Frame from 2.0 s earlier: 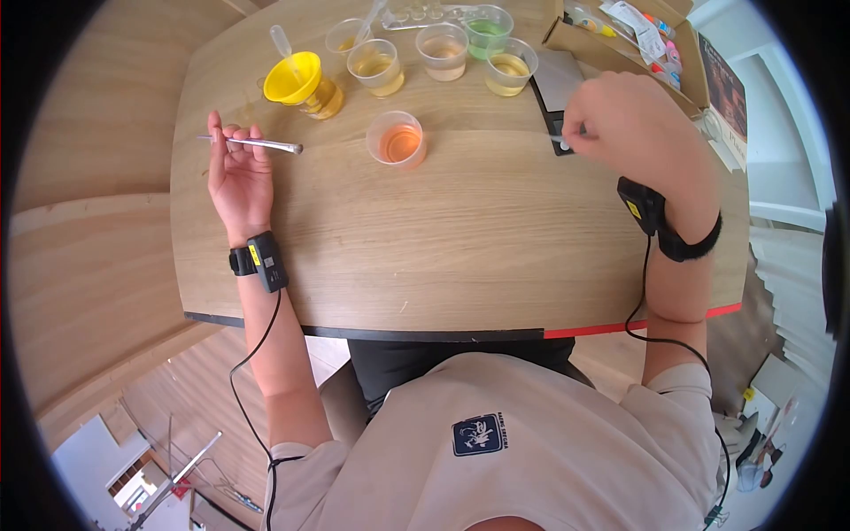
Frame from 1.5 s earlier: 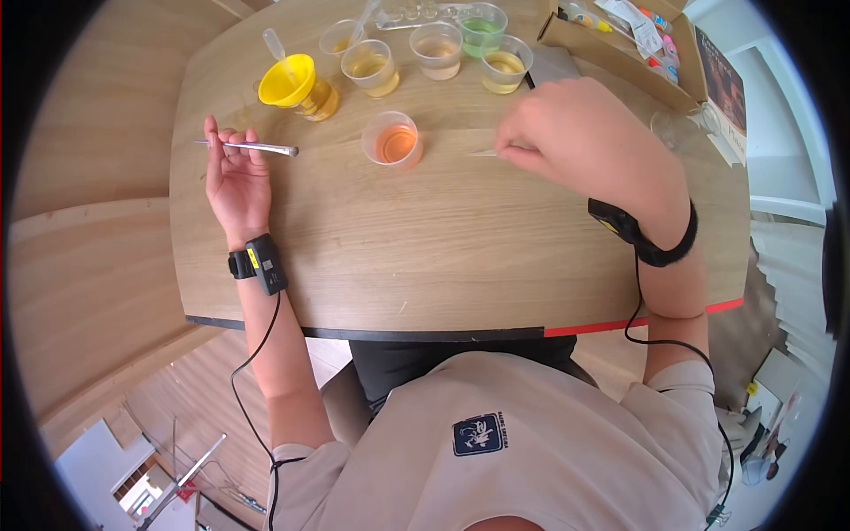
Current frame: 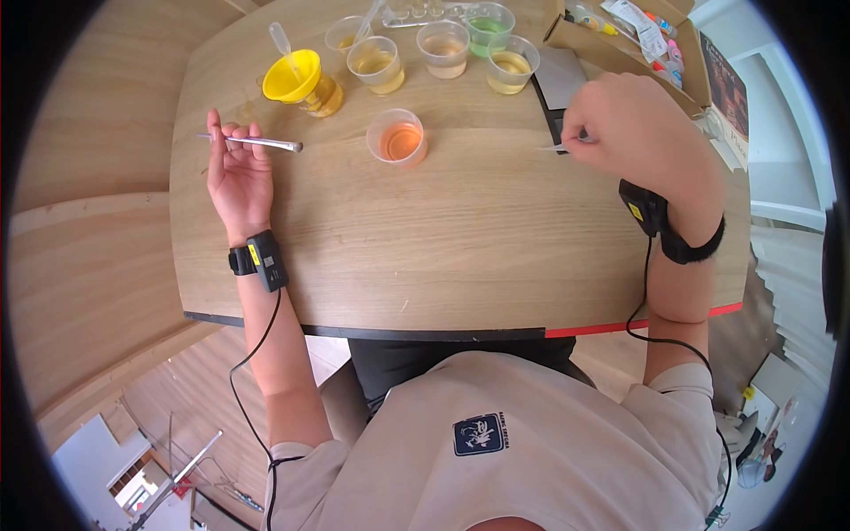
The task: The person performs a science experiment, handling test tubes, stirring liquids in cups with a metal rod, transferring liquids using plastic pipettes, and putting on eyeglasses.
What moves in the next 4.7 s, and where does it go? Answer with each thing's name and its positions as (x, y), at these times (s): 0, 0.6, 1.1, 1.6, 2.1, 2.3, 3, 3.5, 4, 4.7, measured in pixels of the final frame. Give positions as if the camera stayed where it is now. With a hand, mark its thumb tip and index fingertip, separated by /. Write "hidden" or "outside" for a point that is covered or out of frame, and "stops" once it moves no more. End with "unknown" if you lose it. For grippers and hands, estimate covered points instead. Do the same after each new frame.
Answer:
clear plastic pipette: (559, 147) (492, 150) (552, 144) (547, 144) (553, 147) (544, 142) (516, 142) (545, 139) (547, 145) (553, 151)
right hand: (579, 136)/(587, 135) (530, 140)/(543, 138) (574, 133)/(582, 131) (577, 144)/(582, 142) (574, 138)/(582, 138) (574, 134)/(579, 132) (538, 137)/(546, 132) (569, 133)/(579, 133) (569, 138)/(576, 139) (581, 144)/(586, 143)

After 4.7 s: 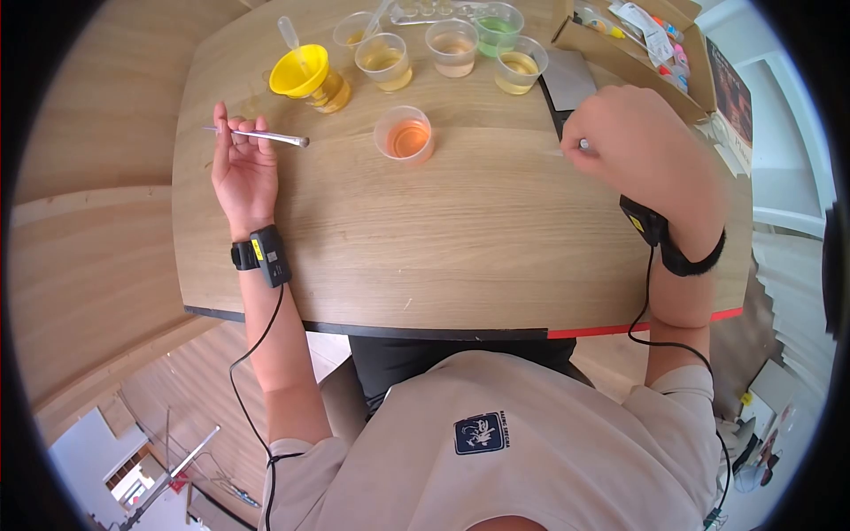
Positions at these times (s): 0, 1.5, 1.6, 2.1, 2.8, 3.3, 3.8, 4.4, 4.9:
clear plastic pipette: (560, 153) (565, 214) (566, 198) (562, 215) (591, 192) (571, 170) (568, 164) (554, 186) (514, 222)
right hand: (588, 146)/(593, 145) (582, 206)/(585, 196) (586, 210)/(585, 200) (585, 213)/(585, 209) (589, 194)/(591, 185) (571, 178)/(573, 170) (566, 175)/(569, 164) (556, 194)/(556, 181) (513, 222)/(515, 214)

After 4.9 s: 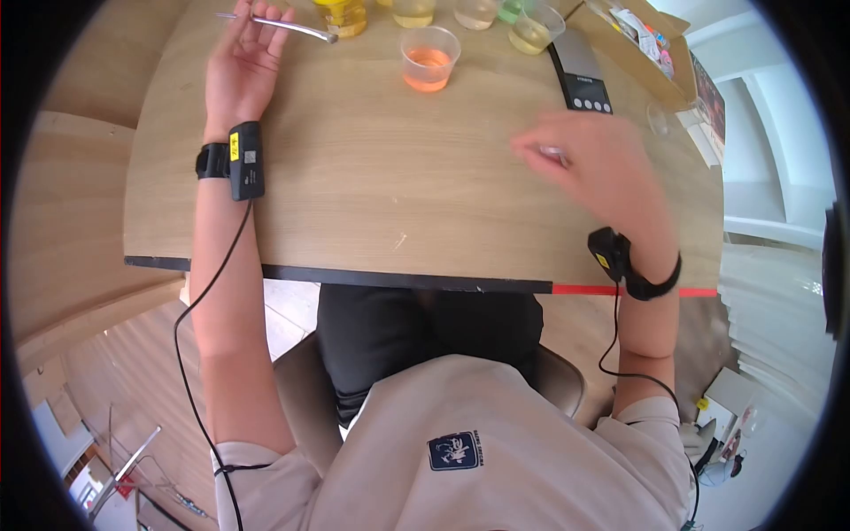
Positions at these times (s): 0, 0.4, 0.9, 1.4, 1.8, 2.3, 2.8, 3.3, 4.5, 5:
clear plastic pipette: (534, 149) (537, 131) (564, 125) (562, 158) (541, 85) (560, 86) (574, 82) (574, 92) (583, 99) (578, 111)
right hand: (535, 146)/(534, 143) (536, 134)/(537, 130) (550, 139)/(551, 137) (562, 150)/(566, 145) (533, 86)/(536, 83) (550, 91)/(553, 84) (568, 82)/(570, 79) (583, 95)/(581, 91) (586, 109)/(603, 96) (591, 115)/(590, 116)

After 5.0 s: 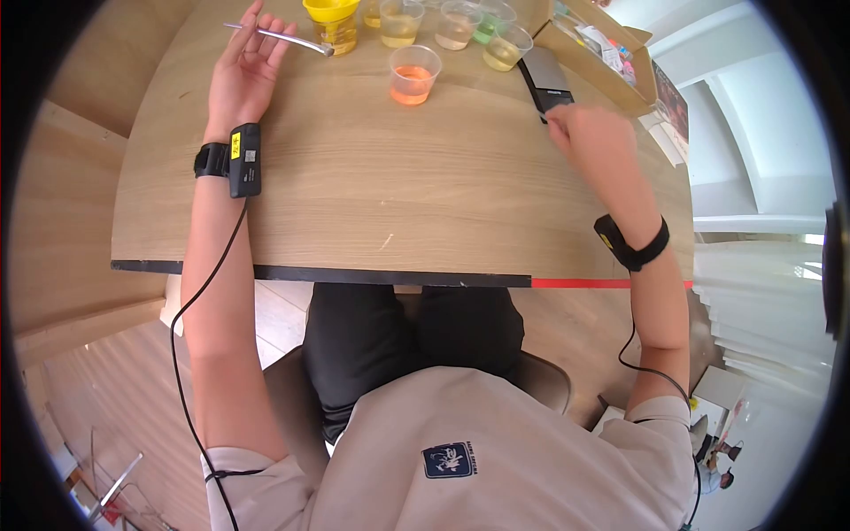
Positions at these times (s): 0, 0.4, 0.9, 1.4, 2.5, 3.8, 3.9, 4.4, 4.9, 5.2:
clear plastic pipette: (546, 119) (548, 156) (537, 103) (544, 103) (560, 118) (544, 91) (546, 100) (548, 96) (511, 82) (483, 82)
right hand: (558, 121)/(558, 123) (554, 158)/(553, 158) (548, 108)/(550, 109) (547, 113)/(553, 117) (562, 119)/(567, 119) (546, 98)/(550, 98) (549, 101)/(552, 102) (555, 91)/(561, 92) (515, 84)/(516, 80) (490, 85)/(492, 82)

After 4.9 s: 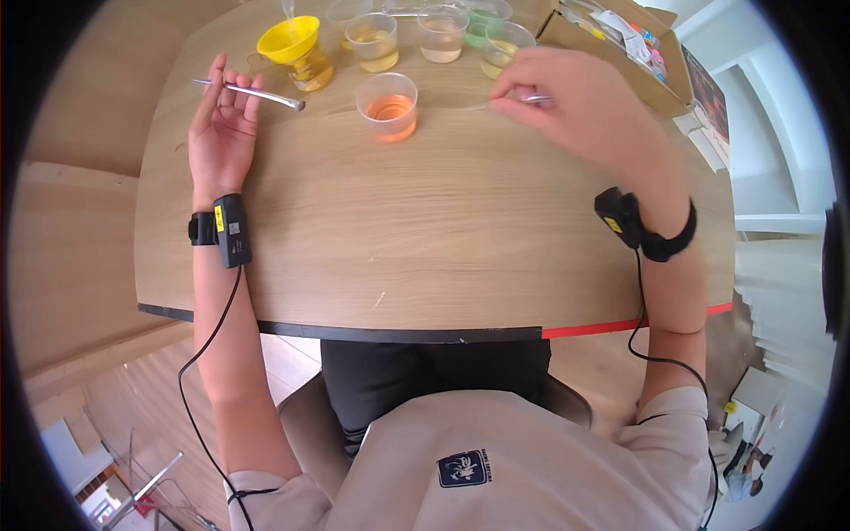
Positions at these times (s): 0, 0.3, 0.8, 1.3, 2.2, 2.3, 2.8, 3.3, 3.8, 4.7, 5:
clear plastic pipette: (505, 102) (473, 106) (477, 107) (476, 107) (481, 107) (473, 106) (471, 108) (476, 105) (479, 109) (487, 100) (489, 104)
right hand: (509, 105)/(512, 99) (480, 110)/(484, 103) (489, 109)/(493, 103) (487, 108)/(490, 103) (490, 108)/(492, 105) (487, 108)/(493, 103) (484, 107)/(491, 101) (491, 106)/(499, 102) (494, 109)/(497, 104) (499, 101)/(509, 98) (498, 103)/(504, 98)

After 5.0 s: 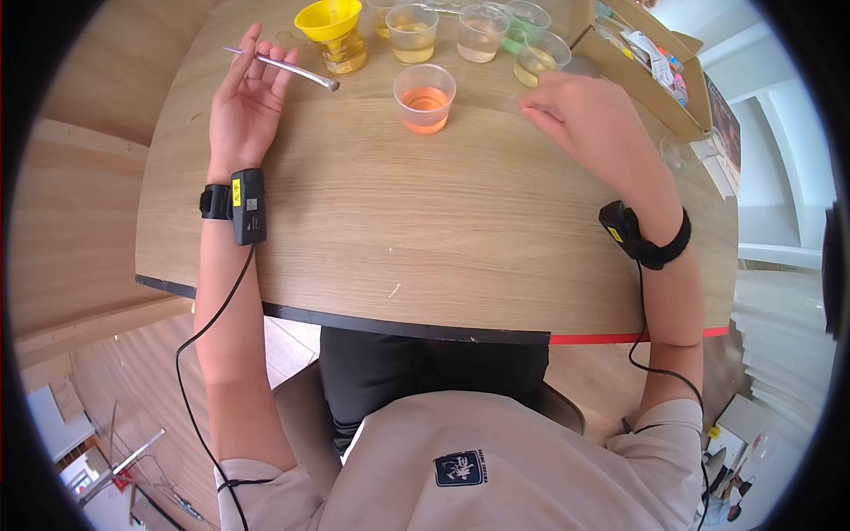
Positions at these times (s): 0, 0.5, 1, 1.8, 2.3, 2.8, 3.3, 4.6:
clear plastic pipette: (522, 109) (519, 108) (524, 116) (510, 277) (564, 178) (542, 180) (518, 183) hidden
right hand: (532, 109)/(537, 105) (532, 114)/(537, 109) (538, 117)/(541, 114) (531, 293)/(525, 274) (592, 190)/(597, 189) (613, 314)/(615, 311) (540, 182)/(550, 177) (649, 218)/(653, 218)

